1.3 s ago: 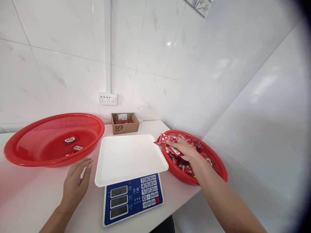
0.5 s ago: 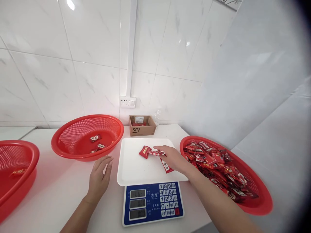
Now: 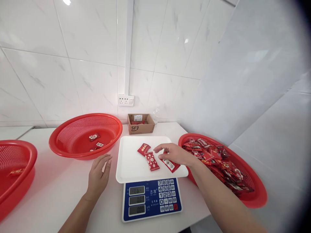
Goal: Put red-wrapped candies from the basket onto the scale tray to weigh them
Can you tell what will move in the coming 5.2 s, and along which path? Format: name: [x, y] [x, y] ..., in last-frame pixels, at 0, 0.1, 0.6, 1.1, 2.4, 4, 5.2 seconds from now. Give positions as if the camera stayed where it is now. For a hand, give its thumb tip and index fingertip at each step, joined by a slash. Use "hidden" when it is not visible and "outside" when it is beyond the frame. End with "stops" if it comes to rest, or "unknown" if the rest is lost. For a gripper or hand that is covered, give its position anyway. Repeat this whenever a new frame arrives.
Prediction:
red candy packet with white label: [170, 164] [165, 155] hidden hidden [157, 150] stops
right hand: [158, 155]/[153, 151] [158, 146]/[154, 144] [156, 156]/[151, 152] [152, 160]/[148, 153] [193, 169]/[192, 164] unknown

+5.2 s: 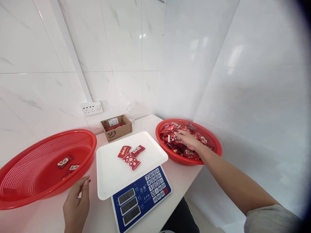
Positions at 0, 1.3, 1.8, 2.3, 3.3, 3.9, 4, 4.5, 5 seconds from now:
red candy packet with round white logo: [175, 138] [142, 156] [139, 153] [136, 153] hidden [140, 158] stops
left hand: [87, 183]/[88, 179] [87, 183]/[88, 179] [86, 184]/[88, 180] [87, 183]/[88, 180] [87, 183]/[89, 179] [85, 183]/[87, 179] [84, 183]/[86, 179] [107, 173]/[109, 169] [130, 166]/[128, 154]
right hand: [173, 133]/[172, 131] [145, 148]/[145, 142] [138, 159]/[135, 150] [130, 159]/[129, 147] [128, 157]/[129, 149] [163, 151]/[162, 143] [167, 153]/[167, 144] [172, 153]/[166, 148] [173, 154]/[166, 148]

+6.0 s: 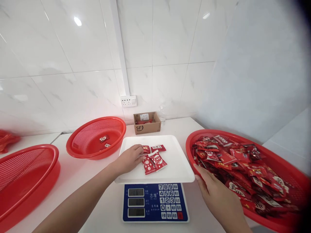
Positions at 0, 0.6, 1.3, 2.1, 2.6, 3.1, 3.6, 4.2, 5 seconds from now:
red candy packet with gold lettering: [145, 150] [147, 151] hidden hidden [138, 150] [138, 150] [138, 150] [140, 149] hidden
red candy packet with white dots: [148, 166] [148, 166] [148, 166] [148, 166] [148, 166] [148, 166] [142, 164] [140, 164] [139, 167]
red candy packet with round white logo: [158, 161] [158, 161] [158, 161] [153, 162] [152, 164] [152, 164] [151, 163] [154, 163] [154, 163]
left hand: [145, 155]/[143, 157] [153, 157]/[151, 150] [161, 161]/[162, 153] [149, 172]/[151, 152] [145, 171]/[149, 153] [142, 171]/[151, 160] [144, 166]/[148, 154] [143, 163]/[146, 153] [149, 155]/[148, 147]
right hand: [199, 175]/[194, 166] [200, 175]/[194, 166] [200, 175]/[193, 167] [157, 156]/[151, 150] [159, 156]/[151, 149] [163, 153]/[154, 153] [152, 164]/[147, 157] [156, 165]/[151, 155] unknown

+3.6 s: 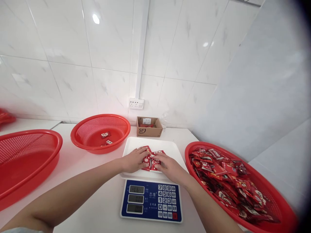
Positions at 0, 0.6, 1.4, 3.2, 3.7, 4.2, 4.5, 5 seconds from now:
red candy packet with round white logo: [155, 163] [156, 163] [158, 163] [158, 163] [158, 163] [158, 163] [158, 162] [163, 166]
left hand: [148, 164]/[152, 155] [148, 161]/[150, 154] [153, 155]/[152, 148] [159, 153]/[157, 148] [161, 154]/[159, 150] [161, 156]/[160, 147] [153, 161]/[153, 148] [151, 164]/[149, 155]

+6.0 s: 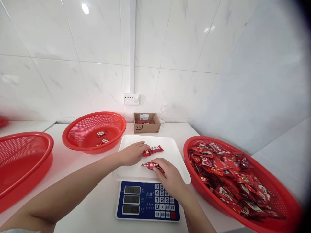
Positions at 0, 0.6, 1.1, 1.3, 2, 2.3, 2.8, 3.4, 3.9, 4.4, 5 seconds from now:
red candy packet with gold lettering: [146, 153] [146, 146] [146, 140] [143, 149] [133, 151] [132, 149] [132, 150] [138, 154] [134, 155] [129, 154] [134, 158]
red candy packet with white dots: [150, 166] [148, 167] [158, 155] [153, 148] [146, 150] [148, 148] [142, 154] [148, 154] [151, 154] [145, 152] [142, 149]
red candy packet with white label: [156, 150] [161, 152] [150, 144] [143, 156] [138, 156] [136, 154] [137, 160] [141, 159] [145, 159] [139, 155] [141, 153]
red candy packet with round white logo: [159, 170] [158, 170] [164, 166] [159, 163] [150, 166] [151, 163] [149, 166] [149, 171] [153, 165] [145, 163] [139, 156]
left hand: [141, 154]/[150, 152] [160, 155]/[162, 154] [150, 142]/[155, 143] [148, 142]/[153, 145] [146, 148]/[145, 148] [139, 143]/[141, 145] [144, 148]/[144, 148] [153, 160]/[152, 147] [148, 153]/[152, 150] [149, 157]/[147, 151] [144, 166]/[143, 146]
right hand: [156, 166]/[150, 164] [155, 169]/[149, 164] [166, 156]/[161, 156] [162, 150]/[159, 151] [149, 151]/[146, 150] [150, 148]/[149, 147] [149, 151]/[149, 152] [153, 146]/[152, 142] [155, 147]/[155, 146] [156, 152]/[154, 146] [155, 161]/[156, 151]

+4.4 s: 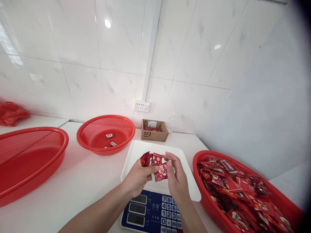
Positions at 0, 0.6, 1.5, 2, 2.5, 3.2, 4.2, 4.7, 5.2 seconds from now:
red candy packet with gold lettering: [145, 159] [148, 164] [150, 179] [150, 179] [150, 179] [150, 179] [150, 179] [150, 179] [157, 179]
red candy packet with white dots: [157, 160] [153, 157] [149, 153] [149, 153] [149, 153] [149, 153] [149, 153] [151, 158] [153, 164]
red candy packet with white label: [151, 162] [151, 160] [145, 167] [145, 167] [145, 167] [153, 164] [127, 131] [118, 141] [118, 141]
red candy packet with round white logo: [162, 171] [155, 163] [161, 166] [161, 166] [161, 166] [161, 166] [161, 166] [161, 166] [173, 163]
red perforated plastic basket: [106, 134] [106, 134] [84, 146] [72, 153] [38, 173] stops
left hand: [162, 165]/[159, 159] [155, 174]/[155, 154] [58, 139]/[52, 131] unknown
right hand: [169, 161]/[165, 155] [165, 170]/[165, 160] [164, 173]/[163, 164] [164, 173]/[163, 165] [163, 174]/[162, 165] [158, 181]/[154, 178] [164, 181]/[160, 171] [164, 180]/[160, 171] [166, 175]/[163, 164]

